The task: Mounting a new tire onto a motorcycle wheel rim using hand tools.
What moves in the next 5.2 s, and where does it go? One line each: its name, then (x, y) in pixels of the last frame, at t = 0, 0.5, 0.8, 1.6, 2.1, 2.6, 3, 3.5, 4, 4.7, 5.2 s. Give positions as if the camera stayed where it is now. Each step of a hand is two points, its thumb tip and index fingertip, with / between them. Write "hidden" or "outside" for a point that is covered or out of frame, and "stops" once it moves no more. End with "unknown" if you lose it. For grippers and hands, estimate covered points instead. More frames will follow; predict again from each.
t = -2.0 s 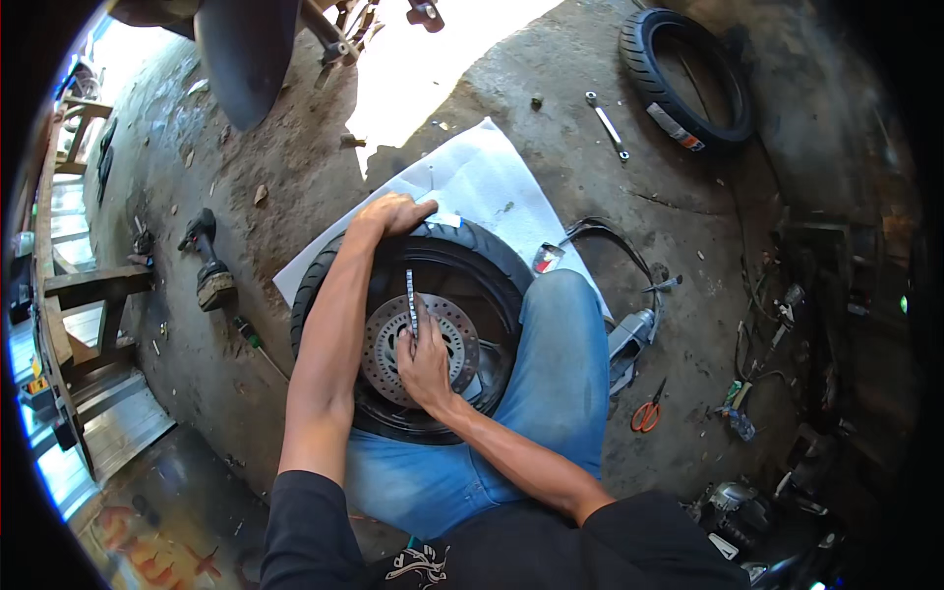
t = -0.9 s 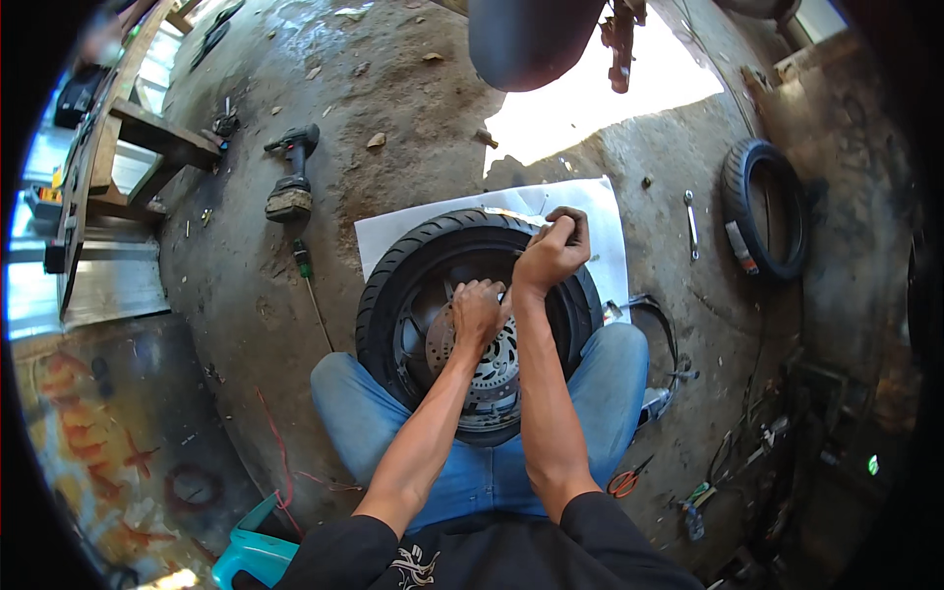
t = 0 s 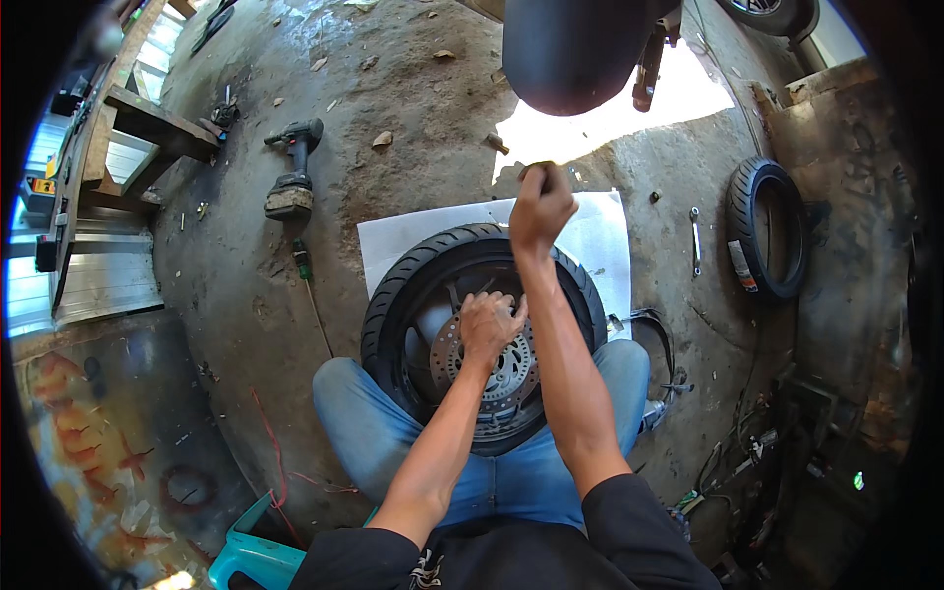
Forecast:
metal tire lever: (531, 214) (532, 300) (542, 326) (536, 344) (550, 340) (563, 337) (565, 361) (565, 358) (567, 352) (568, 343) (563, 343)
left hand: (519, 304)/(506, 308) (514, 293)/(504, 284) (518, 292)/(511, 286) (542, 302)/(535, 303) (546, 301)/(539, 304) (564, 315)/(552, 316) (569, 322)/(565, 320) (568, 316)/(558, 316) (568, 306)/(560, 309) (560, 304)/(549, 303) (560, 310)/(545, 298)
right hand: (533, 176)/(521, 182) (560, 303)/(559, 292) (549, 341)/(531, 347) (533, 347)/(529, 351) (529, 340)/(533, 338) (564, 343)/(550, 354) (557, 349)/(559, 355) (555, 347)/(561, 348) (548, 336)/(561, 333) (565, 341)/(566, 338) (558, 337)/(557, 345)

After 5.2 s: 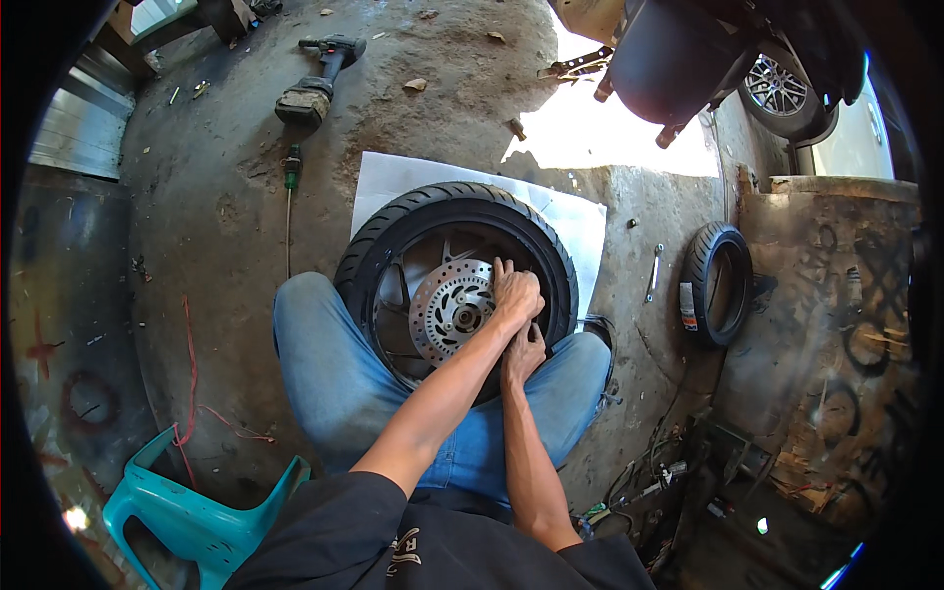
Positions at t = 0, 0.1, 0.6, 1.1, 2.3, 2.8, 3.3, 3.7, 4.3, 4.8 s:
metal tire lever: (531, 327) (533, 331) (540, 322) (550, 289) (519, 308) (530, 330) (535, 327) (531, 304) (593, 267) (587, 249)
left hand: (536, 297)/(523, 284) (539, 296)/(527, 285) (547, 284)/(535, 285) (535, 281)/(534, 276) (528, 297)/(513, 286) (536, 296)/(524, 287) (539, 284)/(529, 283) (534, 291)/(527, 293) (525, 303)/(512, 300) (530, 305)/(514, 302)
right hand: (530, 320)/(523, 329) (533, 321)/(526, 329) (535, 313)/(532, 313) (597, 277)/(597, 270) (525, 322)/(520, 322) (528, 319)/(522, 330) (528, 313)/(522, 321) (548, 307)/(556, 300) (644, 232)/(649, 232) (622, 193)/(625, 206)

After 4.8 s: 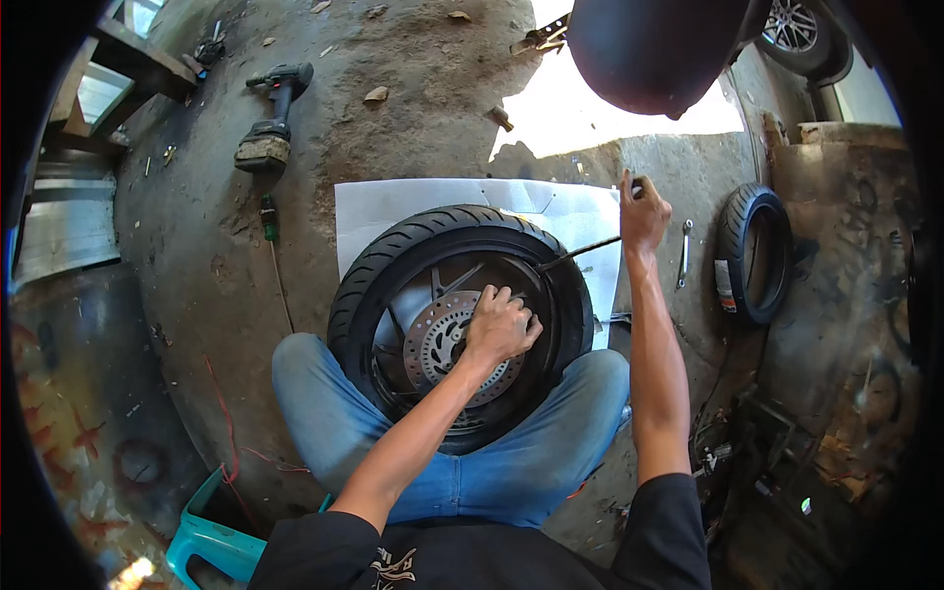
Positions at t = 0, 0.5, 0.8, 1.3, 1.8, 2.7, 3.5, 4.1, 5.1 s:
motorcycle wheel with black tire and brake disc: (462, 330) (464, 331) (469, 342) (482, 381) (469, 374) (490, 412) (467, 351) (469, 354) (479, 364)
metal tire lever: (594, 246) (597, 246) (561, 258) (599, 374) (618, 342) (503, 314) (490, 303) (503, 305) (524, 293)
left hand: (537, 320)/(520, 318) (536, 318)/(521, 315) (534, 312)/(521, 307) (496, 286)/(479, 267) (426, 273)/(423, 267) (437, 230)/(426, 225) (504, 206)/(481, 209) (500, 201)/(477, 202) (468, 196)/(467, 194)
right hand: (627, 174)/(633, 188) (611, 181)/(620, 200) (561, 248)/(583, 254) (588, 376)/(594, 373) (609, 353)/(618, 349) (515, 342)/(514, 334) (507, 322)/(511, 329) (508, 309)/(515, 311) (532, 274)/(534, 265)

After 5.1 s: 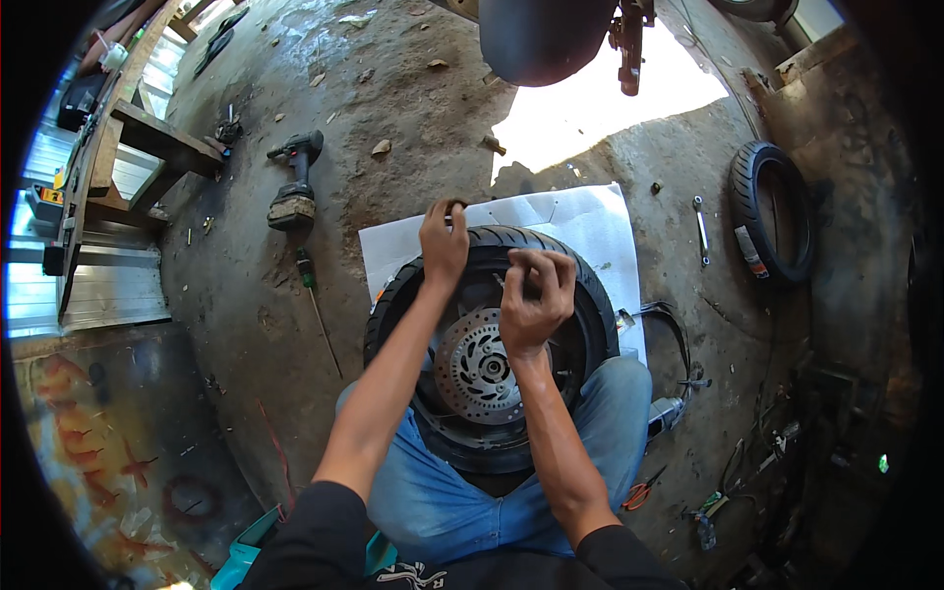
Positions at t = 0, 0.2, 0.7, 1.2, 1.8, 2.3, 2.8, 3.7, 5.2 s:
metal tire lever: (519, 282) (500, 260) (505, 227) (472, 189) (497, 210) (495, 210) (499, 247) (538, 327) (570, 269)
left hand: (464, 215)/(465, 214) (492, 271)/(486, 263) (509, 304)/(494, 299) (509, 309)/(495, 300) (517, 316)/(503, 311) (522, 321)/(502, 315) (519, 308)/(497, 298) (579, 242)/(553, 242) (532, 327)/(523, 307)
right hand: (525, 263)/(521, 253) (508, 236)/(506, 224) (502, 210)/(498, 201) (452, 175)/(447, 164) (475, 131)/(474, 126) (472, 135)/(469, 131) (500, 238)/(521, 234) (549, 348)/(543, 350) (591, 239)/(583, 231)

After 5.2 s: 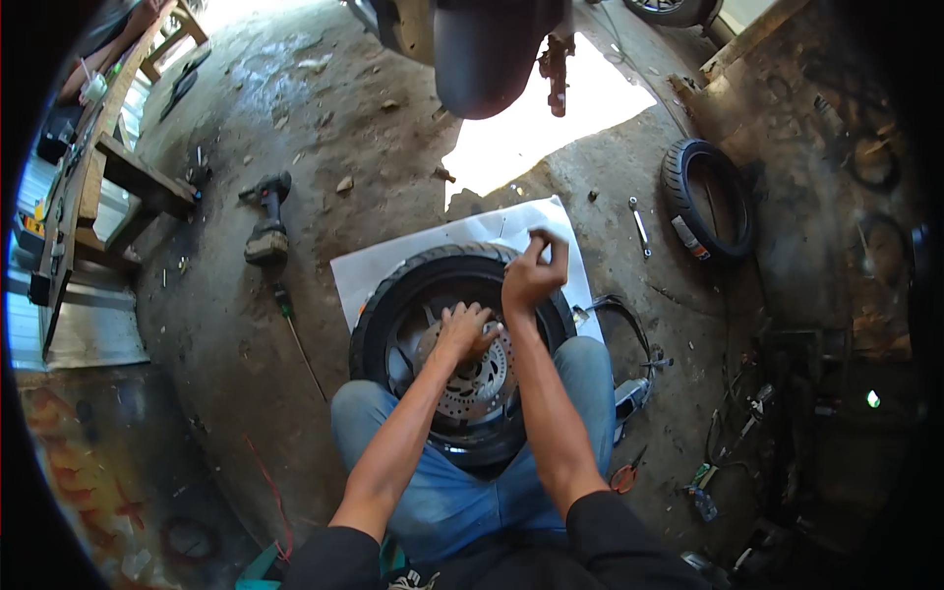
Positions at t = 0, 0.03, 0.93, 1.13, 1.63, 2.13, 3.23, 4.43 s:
motorcycle wheel with black tire and brake disc: (463, 358) (465, 360) (463, 358) (465, 363) (460, 358) (460, 361) (462, 378) (462, 379)
metal tire lever: (525, 268) (533, 263) (517, 241) (537, 246) (495, 303) (595, 353) (495, 400) (498, 423)
left hand: (500, 330)/(489, 315) (500, 330)/(490, 314) (497, 329)/(492, 315) (504, 331)/(495, 321) (490, 315)/(481, 313) (494, 319)/(483, 304) (477, 441)/(467, 433) (472, 441)/(465, 435)
right hand: (541, 241)/(533, 235) (547, 237)/(539, 231) (546, 174)/(540, 173) (561, 178)/(557, 180) (499, 293)/(510, 288) (582, 362)/(576, 344) (491, 357)/(486, 361) (507, 377)/(507, 399)

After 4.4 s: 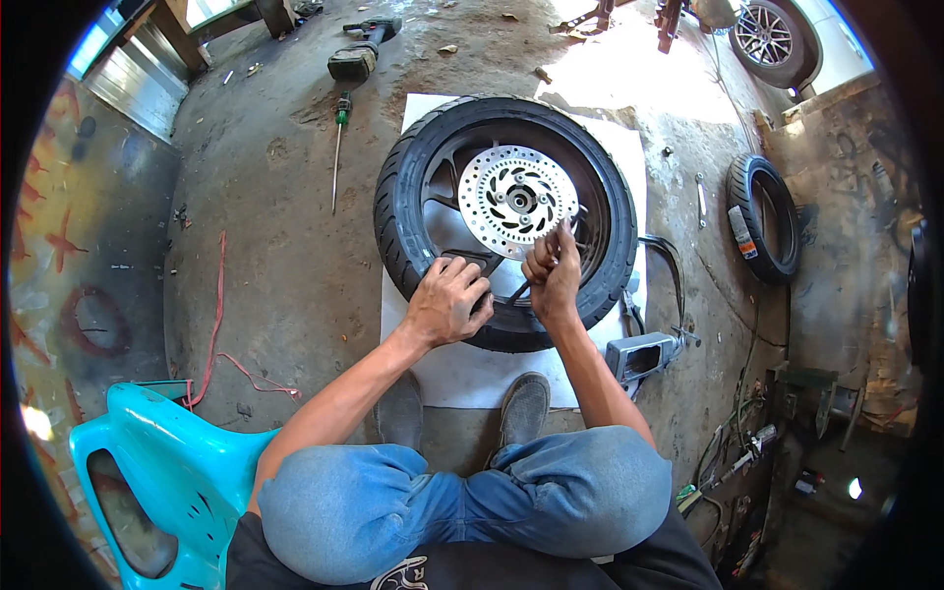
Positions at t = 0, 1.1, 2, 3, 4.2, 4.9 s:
metal tire lever: (531, 280) (489, 374) (486, 377) (482, 385) (487, 389) (467, 346)
left hand: (487, 299)/(482, 289) (440, 249)/(436, 232) (435, 183)/(428, 169) (431, 188)/(414, 163) (426, 180)/(414, 162) (416, 179)/(411, 166)
right hand: (563, 223)/(553, 252) (478, 419)/(485, 403) (441, 407)/(467, 407) (442, 417)/(465, 409) (441, 410)/(464, 409) (426, 348)/(435, 351)

